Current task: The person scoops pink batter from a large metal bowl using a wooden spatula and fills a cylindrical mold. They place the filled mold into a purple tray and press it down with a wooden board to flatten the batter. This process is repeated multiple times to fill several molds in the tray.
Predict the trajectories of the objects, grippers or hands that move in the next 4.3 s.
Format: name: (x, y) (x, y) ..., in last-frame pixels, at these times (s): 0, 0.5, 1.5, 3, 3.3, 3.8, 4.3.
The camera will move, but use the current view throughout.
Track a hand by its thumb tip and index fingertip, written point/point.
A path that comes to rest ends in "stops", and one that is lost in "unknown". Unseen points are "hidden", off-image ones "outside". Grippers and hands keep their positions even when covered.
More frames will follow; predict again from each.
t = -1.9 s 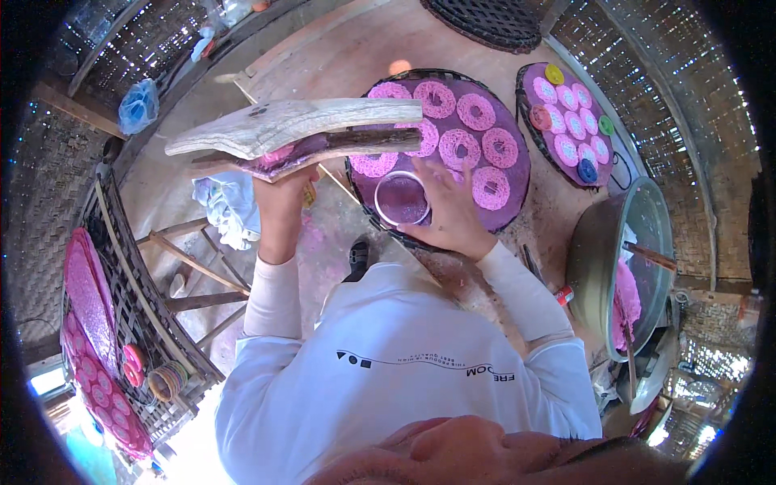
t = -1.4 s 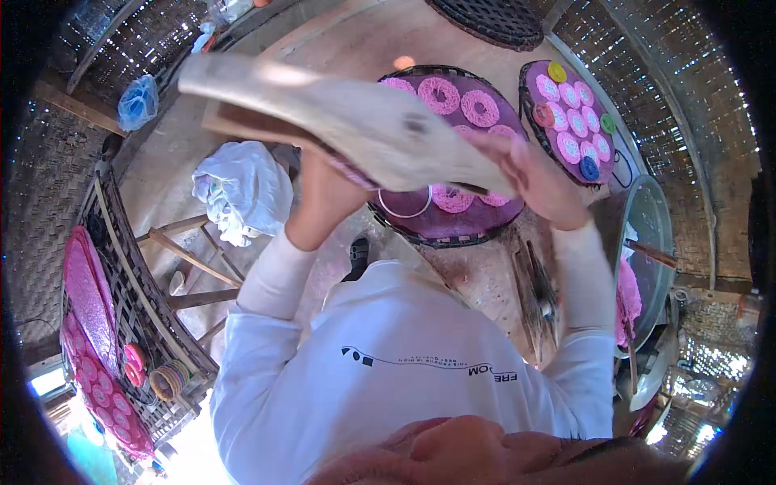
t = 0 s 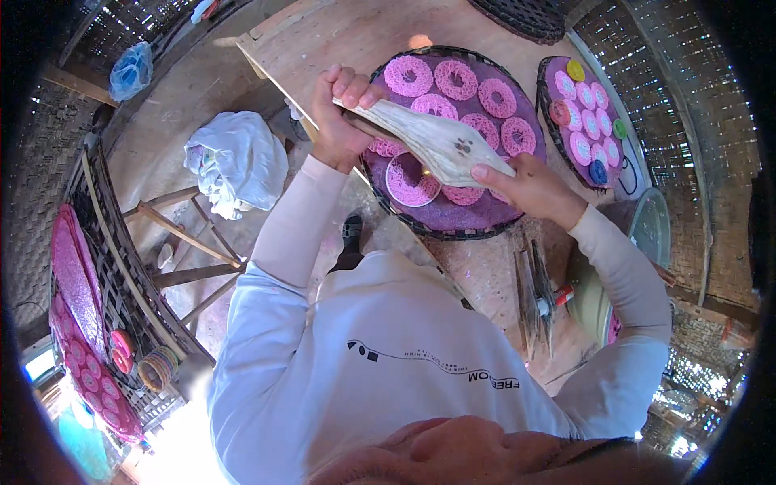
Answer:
pale wooden press with brass cylinder: (430, 144) (425, 154) (306, 111) (304, 96) (299, 92) (297, 85) (280, 50)
white ring mold: (413, 179) (413, 179) (413, 179) (413, 179) (412, 180) (413, 180) (471, 163)
left hand: (334, 66)/(331, 97) (310, 76)/(334, 86) (330, 131)/(325, 120) (329, 116)/(321, 100) (325, 107)/(316, 100) (324, 100)/(315, 94) (301, 61)/(291, 56)
right hand: (476, 175)/(511, 197) (473, 183)/(504, 211) (423, 188)/(417, 172) (433, 194)/(440, 165) (424, 194)/(430, 162) (412, 202)/(421, 157) (468, 194)/(511, 139)

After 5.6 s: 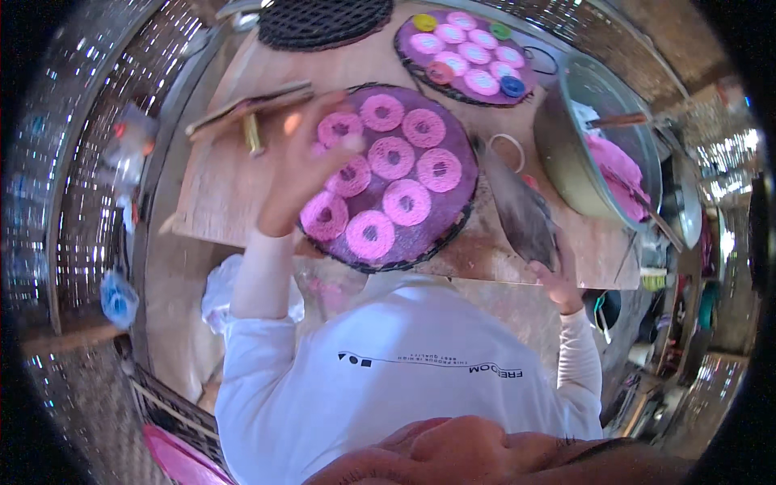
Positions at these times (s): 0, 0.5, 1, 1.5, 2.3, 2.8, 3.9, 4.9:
dark wooden press base with hollow barrel: (524, 224) (273, 279) (289, 279) (271, 275) (370, 199) (429, 155) (357, 138) (390, 161)
dark wooden press handle with white plunger: (521, 209) (369, 204) (363, 212) (368, 186) (408, 166) (449, 139) (393, 127) (419, 147)
left hand: (348, 133)/(337, 92) (223, 167)/(271, 176) (250, 182)/(275, 205) (231, 150)/(266, 176) (305, 122)/(321, 148) (362, 84)/(370, 108) (303, 92)/(310, 108) (424, 167)/(425, 126)
right hand: (528, 266)/(542, 222) (425, 194)/(418, 226) (404, 203)/(430, 235) (421, 176)/(417, 195) (446, 164)/(462, 192) (483, 140)/(493, 168) (420, 121)/(429, 138) (452, 79)/(463, 54)

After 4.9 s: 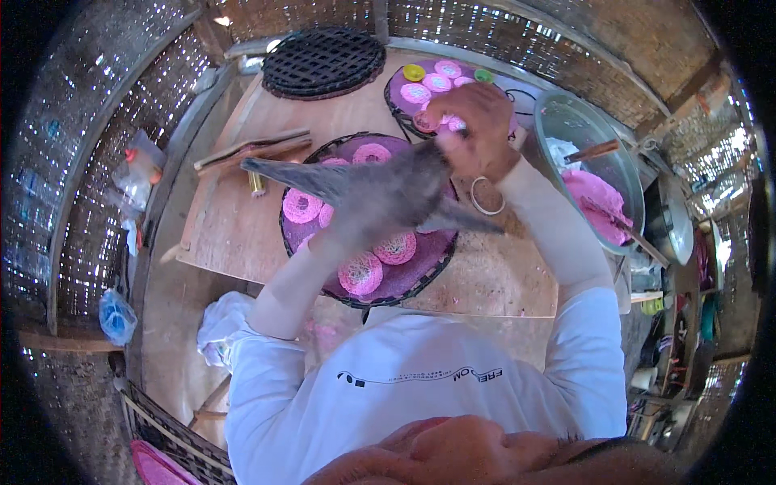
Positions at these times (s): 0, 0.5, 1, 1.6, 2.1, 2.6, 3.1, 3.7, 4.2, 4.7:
dark wooden press base with hollow barrel: (364, 198) (431, 226) (483, 225) (513, 148) (483, 133) (489, 135) (508, 133) (501, 125) (411, 139) (530, 147)
dark wooden press handle with white plunger: (398, 190) (496, 212) (631, 182) (541, 99) (496, 88) (499, 95) (517, 98) (511, 93) (433, 94) (528, 108)
spatula with brown wooden handle: (590, 152) (590, 152) (585, 155) (579, 158) (610, 166) (576, 190) (573, 191) (569, 195) (586, 199) (625, 190)
left hand: (407, 210)/(408, 173) (434, 256)/(441, 230) (497, 246)/(502, 219) (521, 126)/(498, 89) (488, 112)/(472, 81) (489, 111)/(478, 86) (518, 119)/(499, 93) (512, 112)/(491, 88) (412, 105)/(411, 90) (555, 144)/(532, 121)
right hand: (423, 131)/(435, 108) (472, 177)/(485, 154) (706, 184)/(699, 185) (568, 161)/(570, 158) (597, 167)/(598, 168) (566, 196)/(569, 196) (564, 198)/(567, 199) (562, 202)/(568, 204) (579, 204)/(580, 205) (636, 201)/(629, 188)

